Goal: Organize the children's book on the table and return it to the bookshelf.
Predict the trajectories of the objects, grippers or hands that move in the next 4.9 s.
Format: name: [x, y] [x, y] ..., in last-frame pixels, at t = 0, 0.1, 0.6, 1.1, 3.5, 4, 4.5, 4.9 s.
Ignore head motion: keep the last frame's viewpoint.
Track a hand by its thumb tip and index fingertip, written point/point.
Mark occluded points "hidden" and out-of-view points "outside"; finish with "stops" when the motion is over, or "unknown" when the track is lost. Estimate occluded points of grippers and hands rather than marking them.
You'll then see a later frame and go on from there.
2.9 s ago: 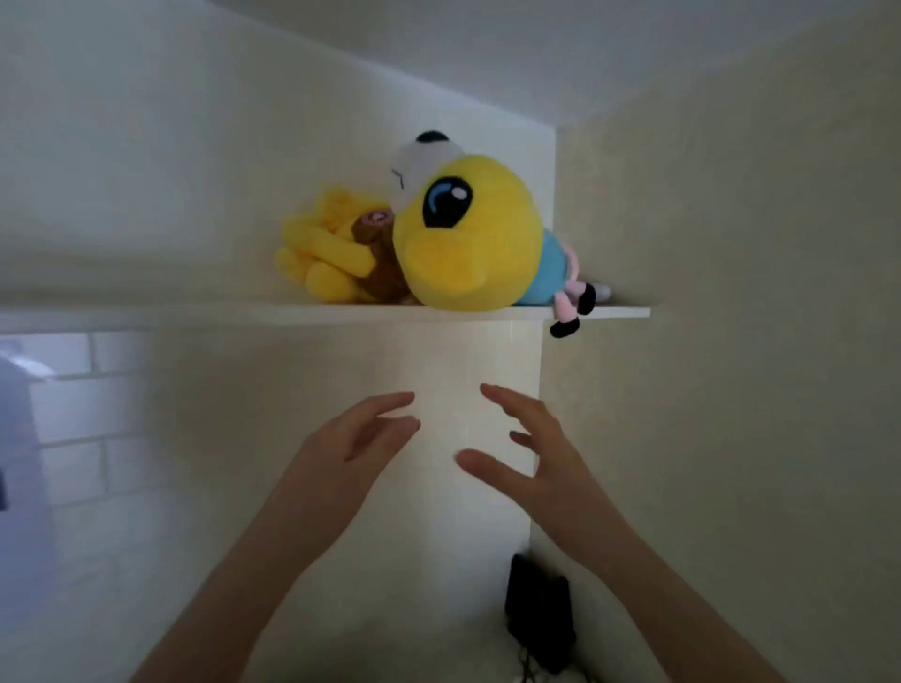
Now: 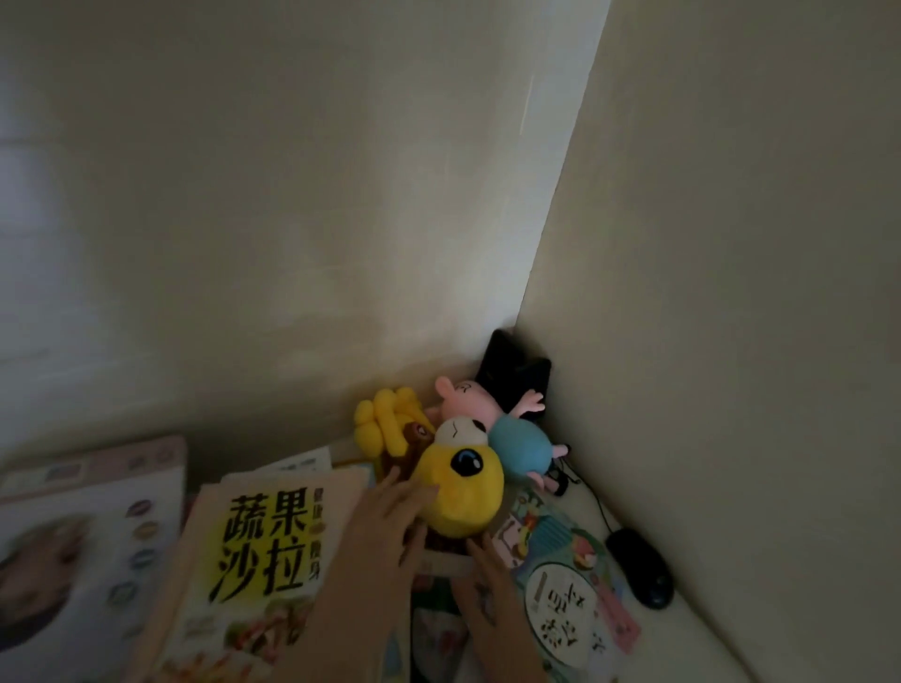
peach salad cookbook: [256, 584] [256, 584] [231, 651] [220, 666] [314, 638] outside outside outside
teal children's book with clocks: [560, 591] [560, 591] [560, 591] [560, 591] [545, 599] [362, 589] [374, 589] [341, 625]
left hand: [428, 506]/[442, 473] [345, 532]/[340, 498] [285, 601]/[271, 571] [175, 641]/[154, 566] [261, 616]/[263, 601] [242, 631]/[242, 588] [191, 578]/[274, 589] [253, 615]/[272, 592]
right hand: [452, 587]/[471, 518] [388, 586]/[412, 533] [277, 646]/[339, 556] [283, 641]/[337, 580] [492, 653]/[509, 597] [436, 611]/[406, 603] [428, 606]/[438, 576] [354, 545]/[343, 483]

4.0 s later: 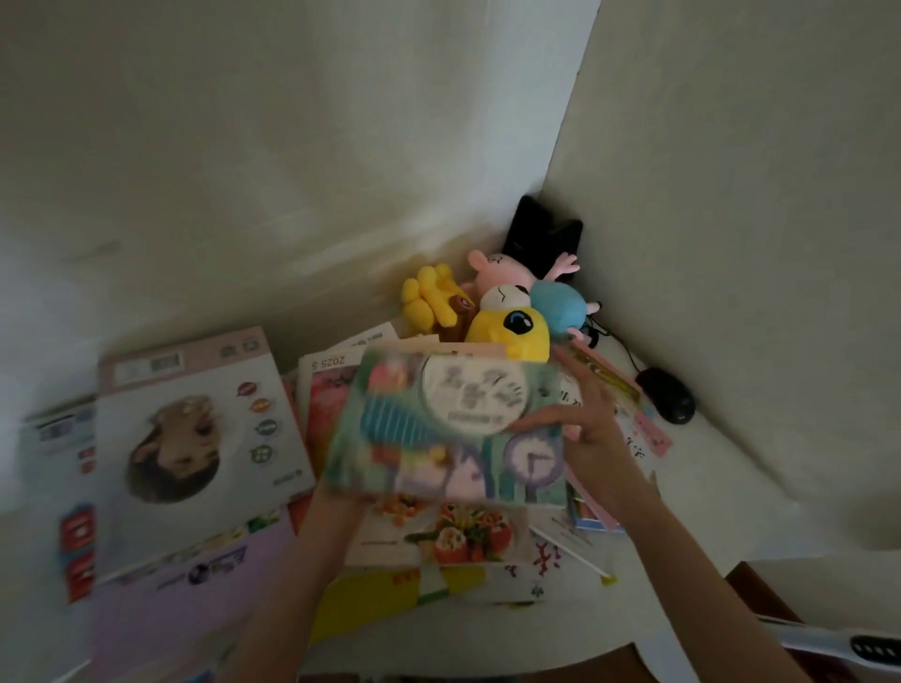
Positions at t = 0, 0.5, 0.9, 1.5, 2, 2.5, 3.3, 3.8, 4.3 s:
peach salad cookbook: [439, 532] [434, 530] [377, 552] [493, 370] [500, 371] [504, 399] [385, 355] [451, 353] [491, 360]
teal children's book with clocks: [448, 430] [461, 427] [436, 457] [434, 464] [433, 464] [440, 460] [375, 441] hidden hidden
pink idiom story book (成语故事): [626, 415] [626, 415] [626, 415] [589, 408] [598, 399] [570, 308] [467, 445] [450, 474] [449, 473]
pink idiom crossword book (成语填字): [588, 500] [588, 500] [588, 500] [588, 500] [588, 500] [588, 500] [588, 500] [588, 500] [601, 451]
left hand: [374, 461]/[360, 433] [334, 420]/[400, 423] [383, 447]/[386, 433] [410, 471]/[371, 404] [406, 479]/[392, 418] [403, 467]/[393, 416] [425, 508]/[358, 411] [392, 417]/[372, 395] [394, 438]/[369, 400]
right hand: [530, 428]/[511, 421] [521, 426]/[524, 405] [448, 389]/[427, 341] [559, 401]/[589, 377] [612, 430]/[623, 425] [649, 304]/[669, 276] [428, 467]/[422, 394] [510, 403]/[512, 363] [590, 463]/[617, 486]

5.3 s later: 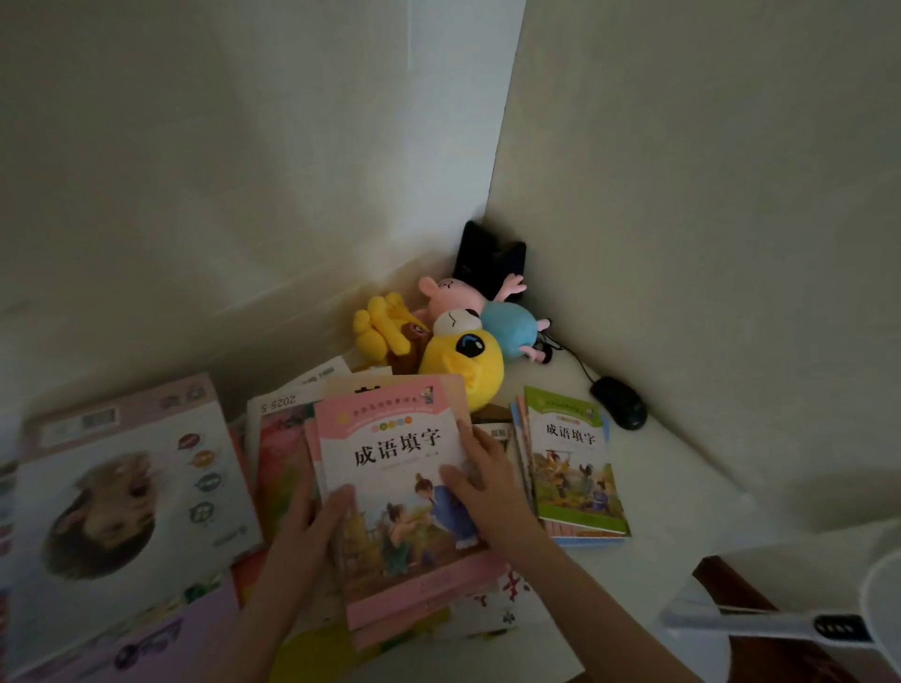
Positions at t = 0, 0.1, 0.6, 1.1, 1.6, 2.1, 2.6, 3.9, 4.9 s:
peach salad cookbook: [401, 383] [400, 382] [404, 383] [450, 395] [449, 396] hidden hidden [380, 353] [361, 338]
teal children's book with clocks: hidden hidden hidden hidden hidden hidden hidden [349, 390] [362, 364]
pink idiom story book (成语故事): [394, 627] [395, 630] [394, 629] [399, 628] [396, 629] hidden hidden [372, 397] [366, 380]
pink idiom crossword book (成语填字): [408, 500] [409, 498] [409, 499] [407, 502] [396, 509] hidden hidden [228, 431] [298, 403]
bunch of books with green idiom crossword cover: [574, 465] [574, 465] [573, 462] [583, 468] [597, 440] [514, 464] [387, 501] [377, 472] [370, 465]
right hand: [441, 466]/[456, 416] [456, 456]/[473, 414] [523, 498]/[565, 462] [538, 506]/[572, 456] [594, 450]/[613, 392] unknown

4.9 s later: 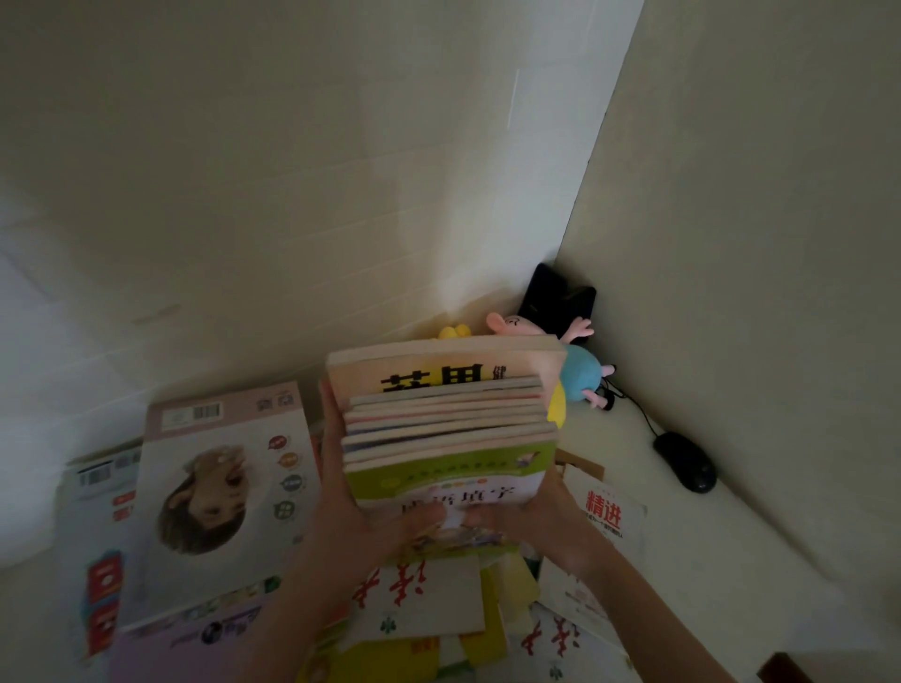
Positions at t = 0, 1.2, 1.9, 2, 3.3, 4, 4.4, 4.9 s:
peach salad cookbook: [445, 366] [333, 305] hidden hidden hidden hidden hidden hidden
bunch of books with green idiom crossword cover: [450, 486] [392, 486] hidden hidden hidden hidden hidden hidden
left hand: [438, 522]/[376, 435] [369, 475]/[230, 391] unknown
right hand: [465, 514]/[490, 444] [450, 507]/[493, 365] unknown

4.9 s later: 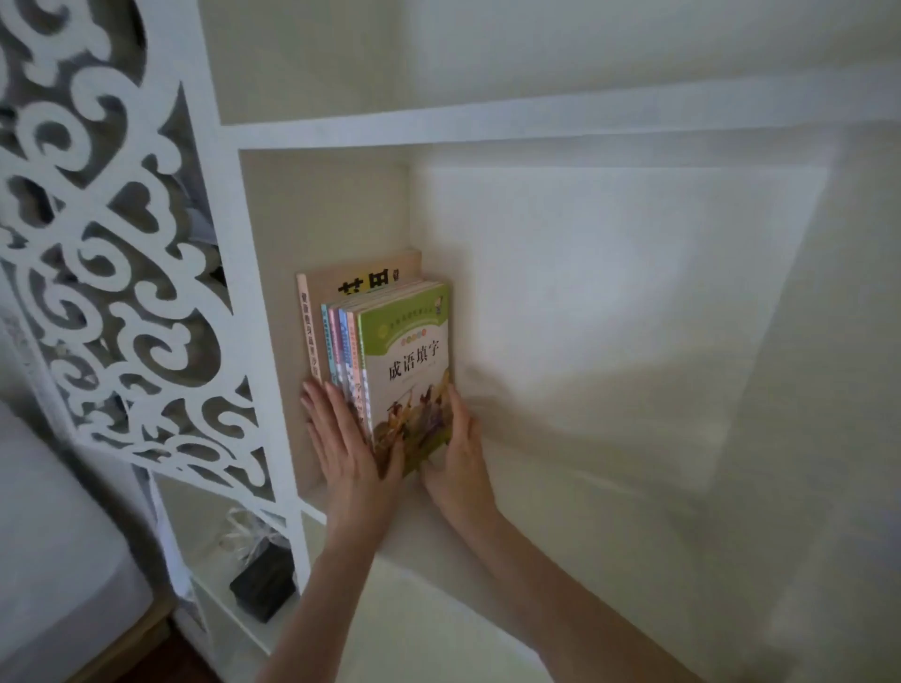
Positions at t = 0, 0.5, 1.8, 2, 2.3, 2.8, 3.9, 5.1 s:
peach salad cookbook: [358, 279] [405, 334] hidden hidden hidden hidden hidden hidden
teal children's book with clocks: [328, 342] [383, 447] hidden hidden hidden hidden hidden hidden
pink idiom story book (成语故事): [338, 352] [391, 455] hidden hidden hidden hidden hidden hidden
pink idiom crossword book (成语填字): [345, 359] [398, 458] hidden hidden hidden hidden hidden hidden
bunch of books with green idiom crossword cover: [405, 373] [469, 448] hidden hidden hidden hidden hidden hidden
left hand: [400, 433]/[322, 384] outside unknown
right hand: [415, 456]/[449, 382] outside/[633, 632] unknown

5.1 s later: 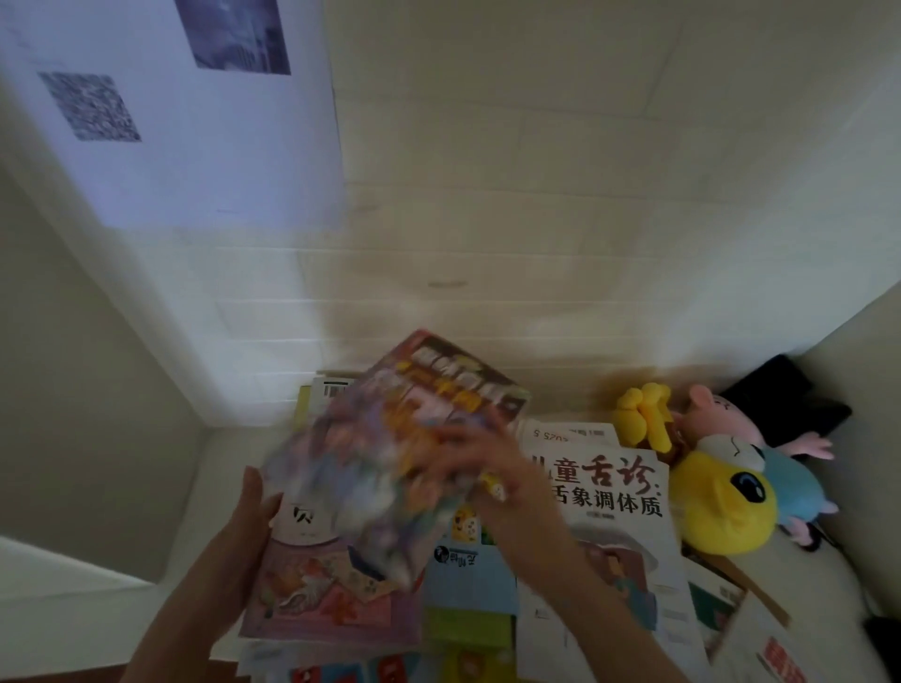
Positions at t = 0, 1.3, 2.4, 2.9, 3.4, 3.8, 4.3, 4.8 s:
lilac children's book: [335, 580] hidden [251, 587] hidden hidden hidden hidden hidden
colorful encyclopedia with red back: [397, 451] [300, 540] [273, 544] [277, 427] [232, 429] hidden hidden hidden
blue children's book: [472, 570] [446, 515] [373, 541] [315, 552] [273, 555] [274, 554] [309, 606] hidden
lime green children's book (学会交际): [469, 628] [469, 628] [469, 628] [450, 541] [430, 542] [440, 518] [349, 457] [320, 558]
left hand: [262, 470]/[325, 496] [249, 511]/[270, 514] [262, 469]/[315, 512] [320, 515]/[307, 504] [261, 518]/[263, 512] [262, 524]/[264, 516] [239, 481]/[307, 512] [302, 523]/[307, 521]
right hand: [443, 482]/[430, 470] [453, 481]/[505, 437] [425, 552]/[398, 548] [471, 489]/[486, 450] [436, 484]/[500, 434] [472, 455]/[495, 437] [394, 523]/[409, 507] [433, 554]/[378, 516]

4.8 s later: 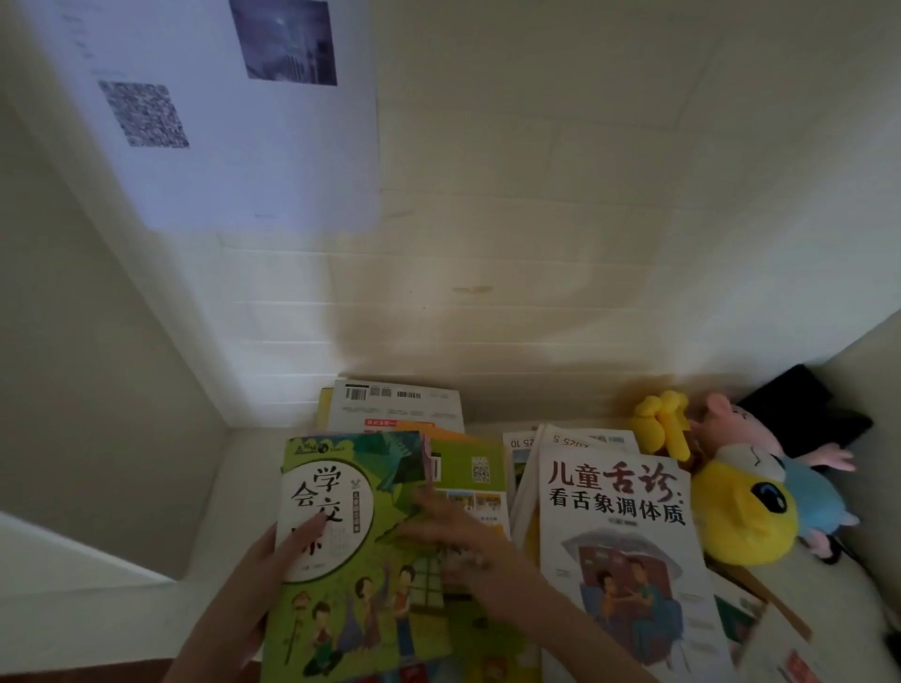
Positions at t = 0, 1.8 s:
lime green children's book (学会交际): [359, 556] [236, 481]
green idiom story book (成语故事): [472, 493] [312, 552]
left hand: [330, 522]/[334, 521] [283, 535]/[280, 532]

